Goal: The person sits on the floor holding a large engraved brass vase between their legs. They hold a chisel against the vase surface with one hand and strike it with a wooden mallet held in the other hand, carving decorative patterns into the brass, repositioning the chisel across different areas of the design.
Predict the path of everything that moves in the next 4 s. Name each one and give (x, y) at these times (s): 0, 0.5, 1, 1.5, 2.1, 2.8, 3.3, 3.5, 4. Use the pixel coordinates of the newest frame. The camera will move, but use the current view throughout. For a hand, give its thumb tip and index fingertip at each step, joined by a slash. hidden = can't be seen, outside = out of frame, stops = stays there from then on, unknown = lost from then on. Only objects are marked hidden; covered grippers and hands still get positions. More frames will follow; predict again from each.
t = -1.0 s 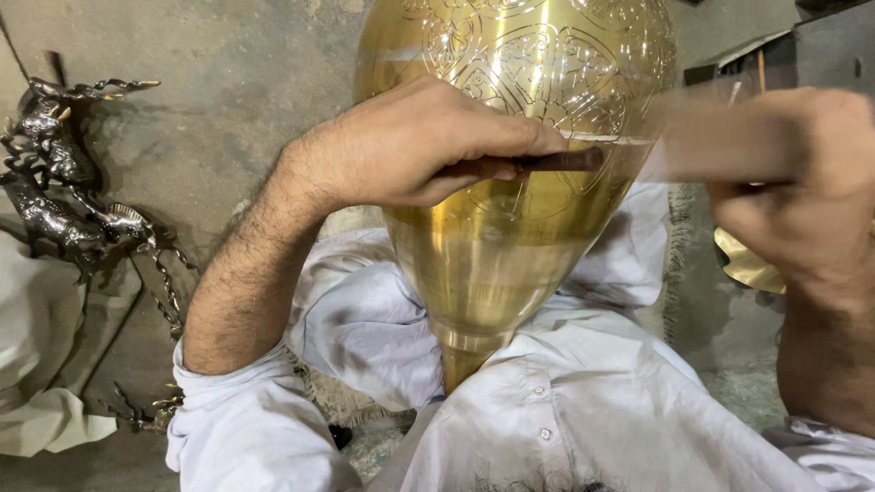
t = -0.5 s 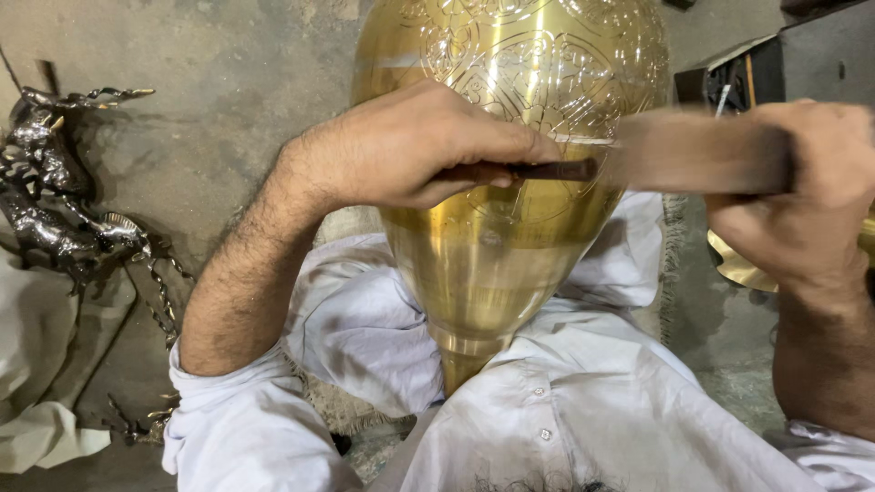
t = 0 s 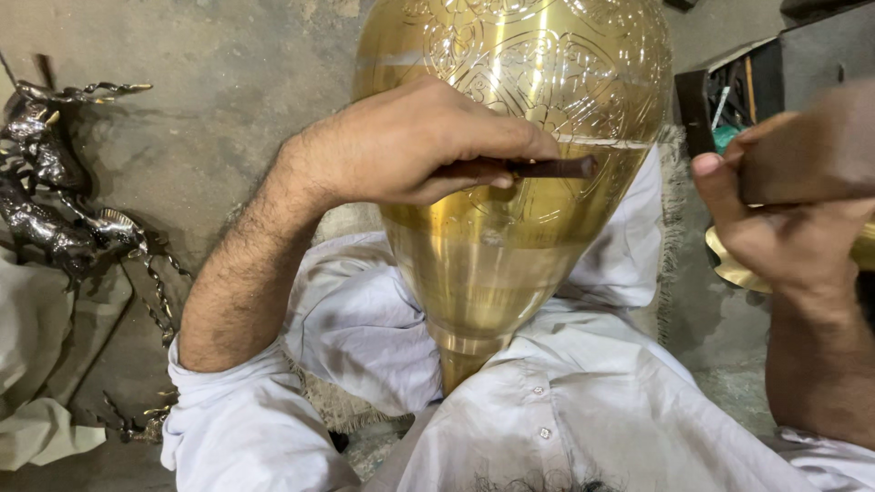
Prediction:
dark metal chisel: (541, 168) (546, 208) (538, 189) (520, 153) (493, 122) (421, 110) (474, 103) (495, 119) (525, 146)
wooden block mallet: (812, 153) (681, 211) (774, 163) (826, 111) (800, 34) (724, 31) (671, 29) (648, 28) (742, 87)
left hand: (509, 191)/(560, 153) (502, 199)/(562, 192) (502, 200)/(551, 179) (491, 177)/(536, 129) (469, 163)/(485, 109) (440, 142)/(421, 101) (466, 141)/(471, 85) (484, 149)/(508, 85) (493, 172)/(539, 131)
right hand: (711, 175)/(739, 147) (701, 189)/(733, 164) (685, 187)/(724, 170) (739, 132)/(762, 117) (709, 84)/(705, 61) outside unknown

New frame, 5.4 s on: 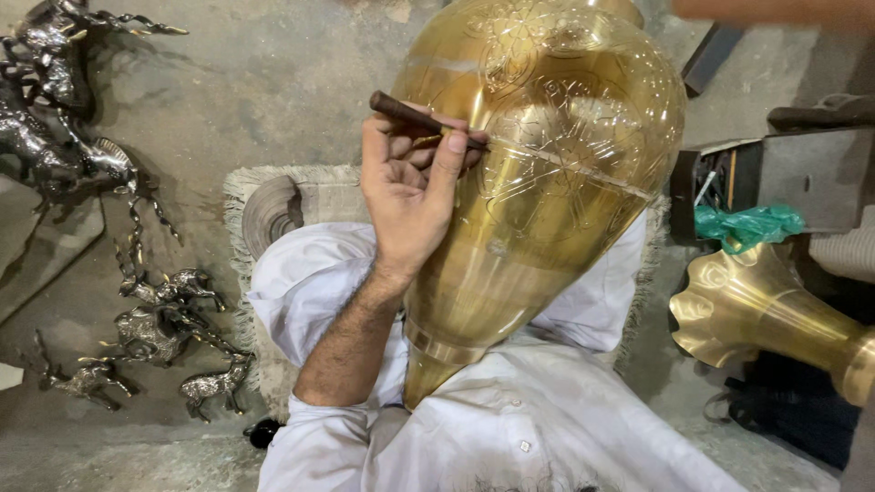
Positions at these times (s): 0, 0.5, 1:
dark metal chisel: (428, 122) (434, 110) (469, 83)
left hand: (455, 137)/(426, 116) (455, 129)/(433, 109) (475, 119)/(469, 70)

